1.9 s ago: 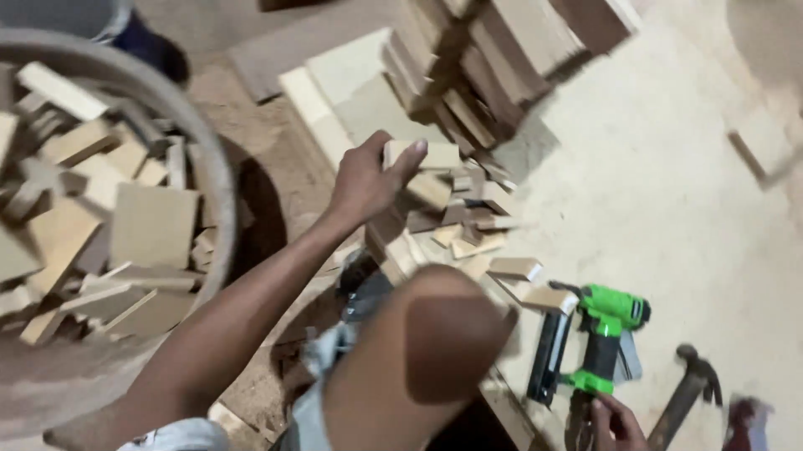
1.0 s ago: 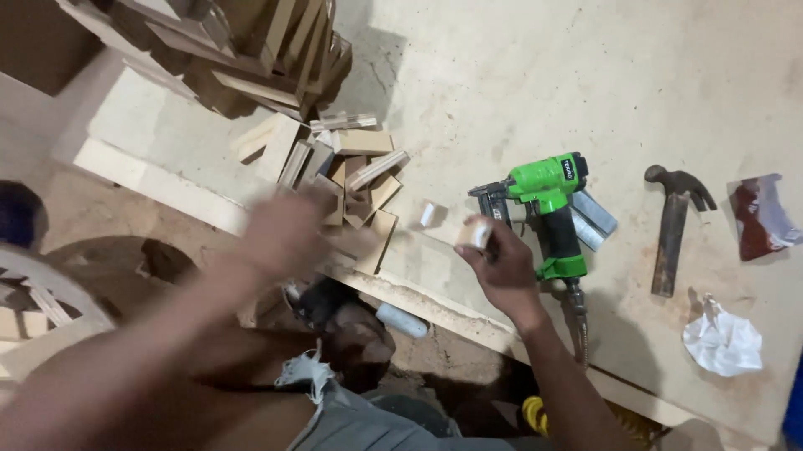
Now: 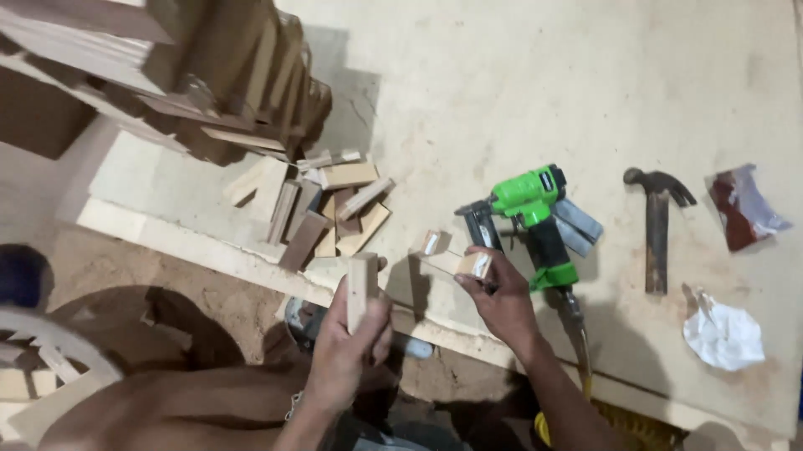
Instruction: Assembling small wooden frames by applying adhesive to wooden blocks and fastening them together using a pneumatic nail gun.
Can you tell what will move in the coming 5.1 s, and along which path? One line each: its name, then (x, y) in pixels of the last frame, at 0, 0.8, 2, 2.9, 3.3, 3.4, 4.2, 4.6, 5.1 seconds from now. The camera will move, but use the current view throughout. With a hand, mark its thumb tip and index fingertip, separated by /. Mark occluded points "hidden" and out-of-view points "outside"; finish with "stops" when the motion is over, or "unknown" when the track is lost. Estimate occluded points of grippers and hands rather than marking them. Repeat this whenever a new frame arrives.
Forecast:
green pneumatic nail gun: (522, 225) (522, 225) (522, 225) (522, 225) (537, 224) (574, 230) (560, 273) (560, 264) (559, 265)
small wooden frame assembly: (452, 258) (466, 282) (465, 279) (460, 279) (462, 279) (464, 283) (474, 277) stops
plywood side strip: (361, 292) (464, 278) (465, 274) (467, 277) hidden hidden hidden hidden hidden
left hand: (375, 302)/(377, 266) (464, 296)/(475, 266) (462, 293)/(482, 260) (470, 294)/(479, 264) (476, 297)/(469, 276) (479, 296)/(466, 279) (480, 286)/(474, 279) (481, 289)/(474, 279) (481, 293)/(480, 273)
right hand: (457, 283)/(469, 250) (464, 292)/(466, 253) (472, 287)/(468, 252) (541, 238)/(565, 224) (540, 253)/(544, 235) (576, 264)/(580, 251) (582, 323)/(564, 291) (571, 319)/(565, 301) (569, 310)/(540, 283)

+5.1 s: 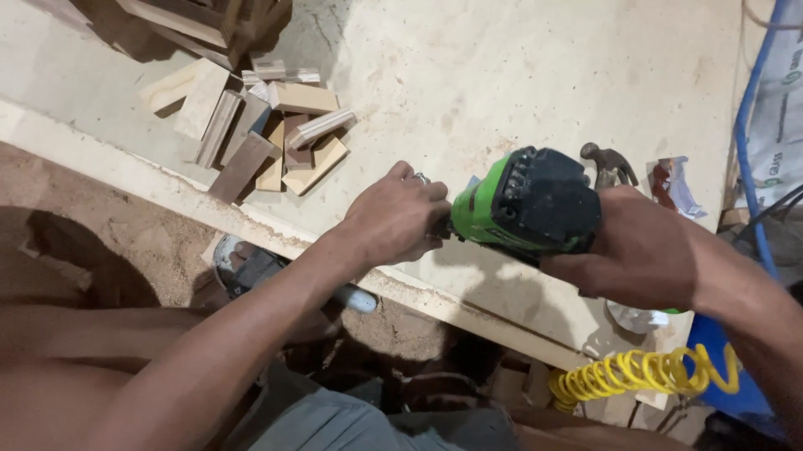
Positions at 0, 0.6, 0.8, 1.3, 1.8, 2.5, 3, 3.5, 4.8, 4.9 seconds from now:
green pneumatic nail gun: (532, 215) (566, 219) (509, 251) (513, 270) (513, 270) (513, 270) (513, 270) (513, 270) (544, 213) (539, 208)
small wooden frame assembly: (437, 228) (427, 188) (403, 179) (397, 190) (424, 214) (421, 208) (425, 208) (424, 207) (432, 214) (430, 214)
plywood side strip: hidden hidden (405, 194) (395, 197) (422, 213) (418, 206) (420, 205) (419, 205) hidden hidden
left hand: (443, 244)/(445, 224) (445, 189)/(438, 136) (435, 145)/(416, 108) (408, 139)/(366, 118) (426, 227)/(417, 210) (413, 223)/(424, 191) (419, 224)/(428, 191) (411, 223)/(428, 191) (440, 220)/(416, 220) (439, 223)/(415, 216)
right hand: (541, 258)/(511, 232) (548, 262)/(553, 228) (499, 291)/(513, 239) (387, 237)/(411, 181) (423, 231)/(426, 204) (429, 221)/(428, 204) (433, 224)/(434, 218) (434, 224)/(435, 217) (561, 266)/(548, 241) (549, 263)/(535, 241)

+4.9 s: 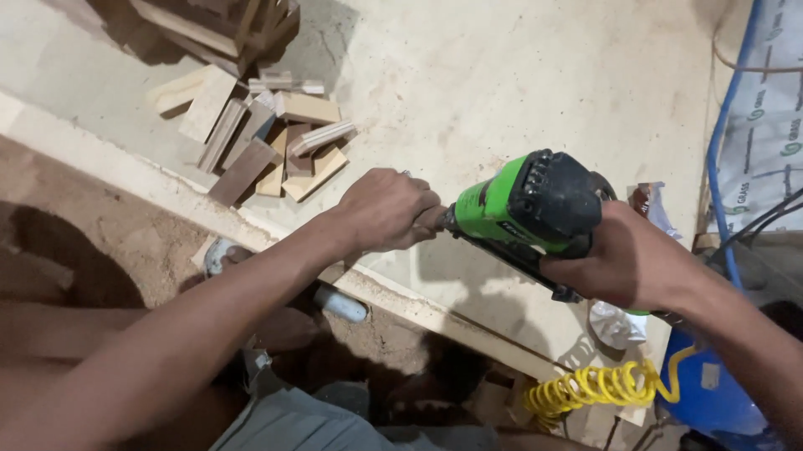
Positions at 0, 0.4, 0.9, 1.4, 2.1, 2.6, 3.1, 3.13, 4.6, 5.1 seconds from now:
green pneumatic nail gun: (533, 219) (528, 210) (528, 201) (525, 198) (510, 276) (618, 249) (575, 263) (572, 266) (683, 251) (660, 275)
small wooden frame assembly: (428, 222) (427, 220) (427, 219) (427, 219) (414, 235) (386, 218) (382, 173) (378, 164) hidden hidden
plywood side strip: hidden hidden hidden hidden (439, 254) (399, 241) (412, 198) (407, 188) hidden hidden
left hand: (436, 230)/(413, 222) (436, 238)/(411, 224) (431, 229)/(411, 225) (432, 217)/(413, 224) (437, 186)/(446, 179) (402, 180)/(376, 165) (409, 219)/(382, 129) (406, 207)/(370, 116) (564, 326)/(569, 285) (517, 328)/(515, 315)
right hand: (543, 270)/(530, 249) (542, 259)/(535, 257) (543, 249)/(560, 264) (542, 242)/(516, 229) (530, 301)/(546, 241) (682, 258)/(625, 238) (611, 271)/(578, 264) (607, 271)/(575, 268) (749, 259)/(677, 294) (720, 289)/(654, 301)

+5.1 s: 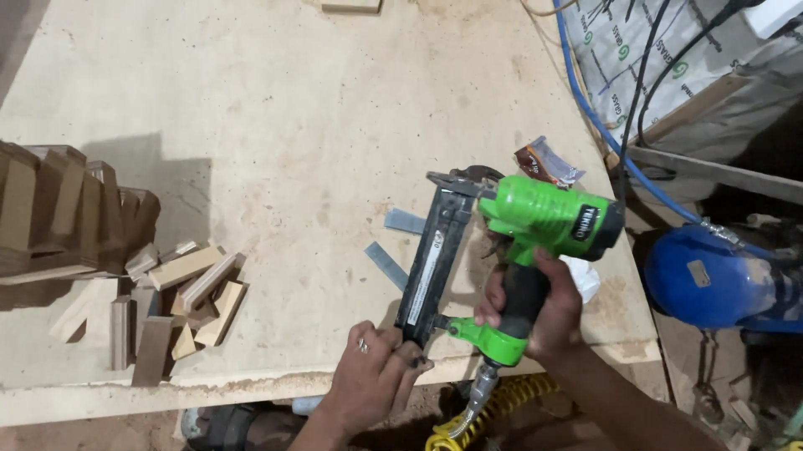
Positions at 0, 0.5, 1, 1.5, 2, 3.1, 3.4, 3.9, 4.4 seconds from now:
green pneumatic nail gun: (508, 257) (530, 272) (512, 291) (480, 248) (471, 215) (467, 202) (430, 215) (406, 218) (397, 220)
strip of silver nails: (388, 266) (388, 266) (388, 266) (388, 266) (388, 266) (369, 252) (380, 244) (360, 242) (337, 241)
left hand: (421, 368)/(417, 357) (354, 323)/(405, 297) (410, 332)/(436, 339) (355, 427)/(337, 408) unknown
right hand: (538, 252)/(501, 289) (538, 304)/(508, 330) (510, 315)/(506, 305) (486, 214)/(486, 246) (486, 193)/(482, 238) (471, 230)/(472, 209) (434, 207)/(436, 204) (410, 206)/(421, 219) (403, 210)/(399, 280)

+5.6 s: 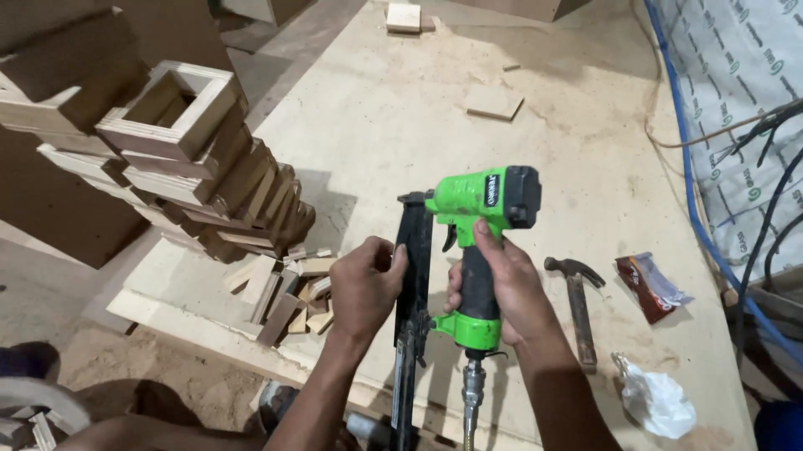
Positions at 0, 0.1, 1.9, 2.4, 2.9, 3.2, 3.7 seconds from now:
green pneumatic nail gun: (464, 251) (458, 255) hidden (436, 260) (442, 296) stops
left hand: (404, 252)/(398, 258) (401, 249)/(394, 260) (398, 292)/(382, 267) (387, 297)/(381, 312) (392, 297)/(370, 286) (398, 293)/(369, 272) (401, 309)/(380, 286)

